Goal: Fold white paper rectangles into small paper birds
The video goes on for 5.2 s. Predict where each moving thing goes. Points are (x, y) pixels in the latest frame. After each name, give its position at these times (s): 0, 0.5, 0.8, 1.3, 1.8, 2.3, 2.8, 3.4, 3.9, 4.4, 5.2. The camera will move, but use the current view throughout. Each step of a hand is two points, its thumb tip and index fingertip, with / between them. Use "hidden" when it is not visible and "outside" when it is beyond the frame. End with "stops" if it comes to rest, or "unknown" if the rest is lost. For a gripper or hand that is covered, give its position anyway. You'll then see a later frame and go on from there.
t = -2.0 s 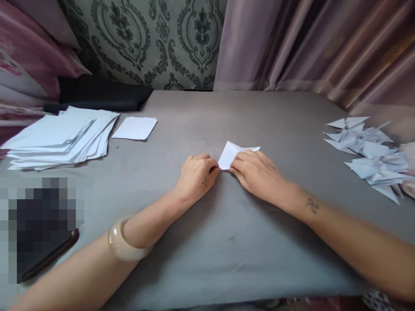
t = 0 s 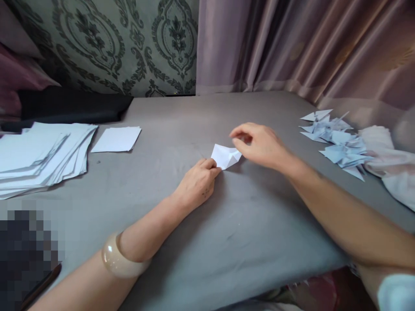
white folded paper bird: (226, 156) (225, 155) (224, 155) (221, 156) (223, 156) (222, 157) stops
left hand: (212, 174)/(222, 175) (213, 176)/(224, 170) (210, 179)/(224, 172) (226, 186)/(224, 174) (225, 184)/(226, 172) (217, 180)/(220, 180) (207, 171)/(207, 173) (209, 168)/(207, 172) (206, 167)/(205, 171) (201, 160)/(200, 166) (203, 164)/(213, 163)
right hand: (235, 144)/(230, 144) (240, 167)/(231, 158) (239, 171)/(232, 156) (239, 182)/(232, 155) (241, 183)/(232, 155) (243, 184)/(228, 159) (234, 185)/(221, 174) (230, 186)/(219, 173) (223, 188)/(216, 172) (216, 188)/(209, 172) (232, 182)/(223, 175)

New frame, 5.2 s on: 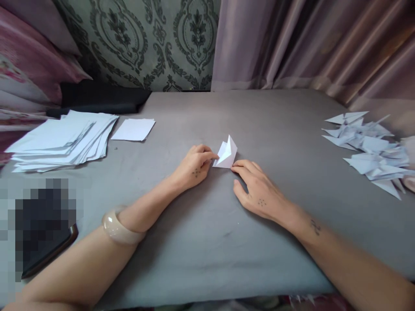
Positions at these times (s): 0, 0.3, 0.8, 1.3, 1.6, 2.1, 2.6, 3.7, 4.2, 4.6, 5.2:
left hand: (209, 160)/(219, 160) (216, 166)/(226, 165) (217, 168)/(224, 174) (228, 173)/(223, 176) (231, 169)/(224, 175) (229, 166)/(223, 173) (229, 165)/(223, 172) (228, 167)/(223, 171) (224, 167)/(220, 169) (223, 163)/(219, 168) (223, 161)/(222, 165)
right hand: (237, 181)/(229, 172) (232, 172)/(241, 152) (241, 158)/(236, 147) (241, 179)/(233, 178) (241, 175)/(240, 178) (242, 172)/(240, 176) (241, 171)/(242, 177) (244, 180)/(232, 184) (244, 182)/(228, 179) (244, 183)/(229, 179) (230, 188)/(226, 174)

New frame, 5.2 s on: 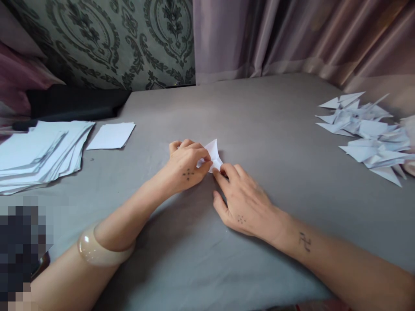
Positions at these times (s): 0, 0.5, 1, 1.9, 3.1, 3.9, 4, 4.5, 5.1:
white folded paper bird: (213, 155) (213, 157) (222, 155) (225, 150) (213, 158) (213, 162) (213, 163) (216, 164) (217, 163)
left hand: (208, 163)/(208, 167) (209, 162)/(208, 167) (213, 164)/(214, 168) (212, 177)/(211, 173) (202, 167)/(204, 174) (192, 161)/(198, 157) (195, 165)/(204, 162) (200, 173)/(209, 175) (204, 178)/(205, 182)
right hand: (217, 193)/(213, 177) (216, 191)/(216, 182) (228, 173)/(228, 165) (226, 172)/(222, 173) (221, 164)/(225, 167) stops

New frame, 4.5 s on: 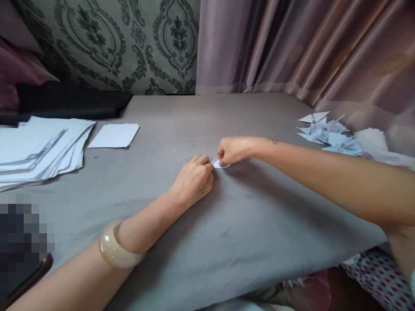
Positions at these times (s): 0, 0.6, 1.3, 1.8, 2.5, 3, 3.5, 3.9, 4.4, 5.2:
white folded paper bird: (220, 163) (221, 163) (226, 161) (225, 160) (234, 159) (230, 154) (229, 154) stops
left hand: (207, 171)/(213, 174) (210, 175)/(210, 180) (210, 175)/(209, 181) (210, 175)/(209, 181) (218, 172)/(221, 175) (219, 174)/(219, 176) (218, 176)/(225, 168) (217, 176)/(226, 168) (218, 176)/(227, 170) (223, 181)/(228, 171)

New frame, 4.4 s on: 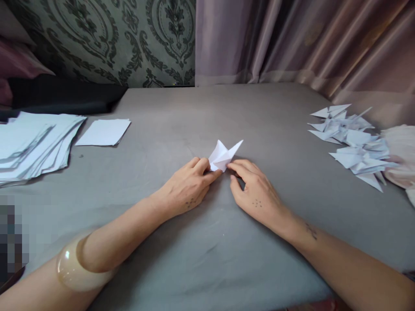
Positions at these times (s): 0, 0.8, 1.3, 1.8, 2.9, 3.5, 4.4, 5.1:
white folded paper bird: (222, 156) (220, 156) (218, 156) (222, 158) (233, 183) (212, 166) (211, 172) (212, 173)
left hand: (210, 181)/(222, 173) (215, 186)/(222, 175) (208, 172)/(209, 165) (203, 173)/(208, 166) (215, 171)/(217, 170) (211, 162)/(209, 164) (212, 166)/(212, 162) (211, 162)/(209, 161)
right hand: (236, 177)/(225, 167) (237, 179)/(220, 167) (230, 185)/(219, 168) (236, 171)/(231, 159) (220, 155)/(225, 162) (217, 164)/(211, 163) (223, 166)/(217, 168) (220, 162)/(215, 165)

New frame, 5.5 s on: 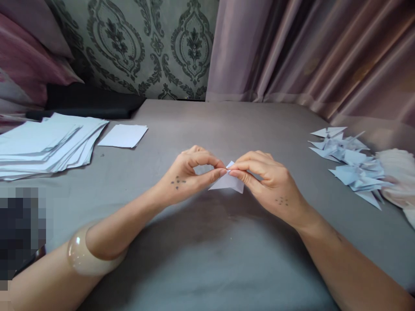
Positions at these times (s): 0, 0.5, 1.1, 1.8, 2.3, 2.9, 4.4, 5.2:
white folded paper bird: (229, 180) (229, 181) (231, 186) (226, 186) (236, 180) (236, 174) (234, 185) (234, 177)
left hand: (226, 173)/(225, 174) (224, 173)/(227, 175) (224, 176)/(231, 178) (225, 176)/(223, 180) (228, 171)/(227, 162) (225, 167)/(219, 167) (227, 165)/(219, 169) (212, 154)/(213, 158)
right hand: (232, 173)/(230, 176) (233, 174)/(229, 177) (231, 176)/(234, 168) (228, 176)/(228, 178) (241, 166)/(242, 172) (243, 162)/(245, 169) (236, 167)/(234, 171) (239, 160)/(220, 170)

